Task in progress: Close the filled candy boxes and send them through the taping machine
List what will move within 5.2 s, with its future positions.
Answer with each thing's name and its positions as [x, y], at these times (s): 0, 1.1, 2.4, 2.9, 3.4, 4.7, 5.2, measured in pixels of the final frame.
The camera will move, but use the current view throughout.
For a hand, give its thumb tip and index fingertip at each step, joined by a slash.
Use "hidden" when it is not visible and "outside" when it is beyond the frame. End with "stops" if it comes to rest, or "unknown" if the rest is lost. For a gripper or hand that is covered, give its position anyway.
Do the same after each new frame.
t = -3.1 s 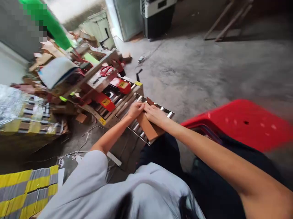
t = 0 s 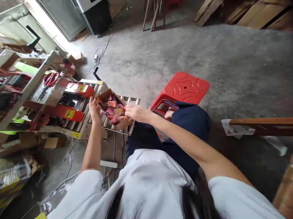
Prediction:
left hand: [97, 100]/[96, 95] [110, 97]/[108, 103] [125, 115]/[119, 103] unknown
right hand: [126, 122]/[125, 118] [115, 109]/[109, 104] [145, 110]/[146, 100] [233, 137]/[230, 130] unknown

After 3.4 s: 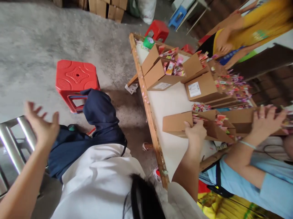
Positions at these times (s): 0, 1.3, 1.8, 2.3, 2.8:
cardboard candy box: [192, 125] outside outside outside outside
left hand: [63, 115]/[35, 100] outside outside outside outside
right hand: [185, 122]/[193, 119] outside/[7, 173] outside outside [6, 186]/outside

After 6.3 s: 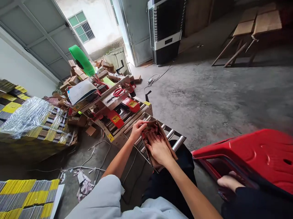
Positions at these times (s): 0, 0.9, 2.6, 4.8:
cardboard candy box: [157, 145] [152, 139] hidden hidden
left hand: [146, 125]/[149, 125] [147, 120]/[147, 115] [246, 180]/[237, 145] [157, 132]/[155, 137]
right hand: [147, 147]/[148, 136] [154, 151]/[157, 138] unknown

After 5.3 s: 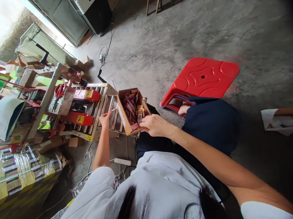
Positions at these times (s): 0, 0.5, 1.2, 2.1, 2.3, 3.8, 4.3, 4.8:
cardboard candy box: [133, 110] [131, 110] [117, 115] [116, 111] [116, 112] [119, 116] [121, 114] [122, 117]
left hand: [113, 112]/[112, 114] [114, 112]/[116, 115] [101, 111]/[96, 109] [107, 104]/[100, 93] [105, 103]/[106, 98] [109, 104]/[111, 103] [108, 105]/[111, 105] [118, 99]/[117, 94]
right hand: [143, 129]/[144, 129] [140, 128]/[141, 127] [128, 132]/[127, 131] [109, 133]/[106, 119] [111, 121]/[109, 114] [119, 114]/[113, 109] [111, 120]/[109, 111] [123, 109]/[121, 99]

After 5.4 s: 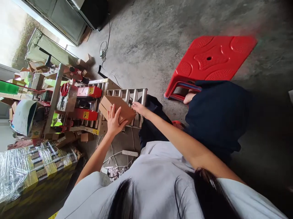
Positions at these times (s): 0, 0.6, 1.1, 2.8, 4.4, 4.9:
cardboard candy box: [117, 110] [111, 120] [113, 112] hidden hidden hidden
left hand: [127, 121]/[120, 108] [105, 127]/[108, 123] [116, 117]/[108, 113] [195, 104]/[197, 91] outside [200, 109]/[233, 126]
right hand: [130, 106]/[128, 104] [115, 121]/[120, 113] [121, 122]/[115, 108] unknown

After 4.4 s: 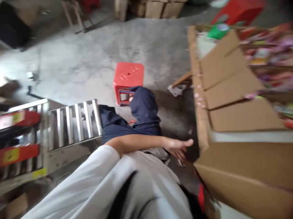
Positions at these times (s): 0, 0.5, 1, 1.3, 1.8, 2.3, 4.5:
cardboard candy box: hidden [169, 115] [76, 126] [70, 125] [76, 121] [74, 124] hidden
left hand: [195, 141]/[188, 154] [132, 104]/[149, 107] [51, 129]/[55, 125] [46, 131]/[48, 125] [54, 124]/[62, 126] [52, 122]/[49, 118] [168, 107]/[166, 109]

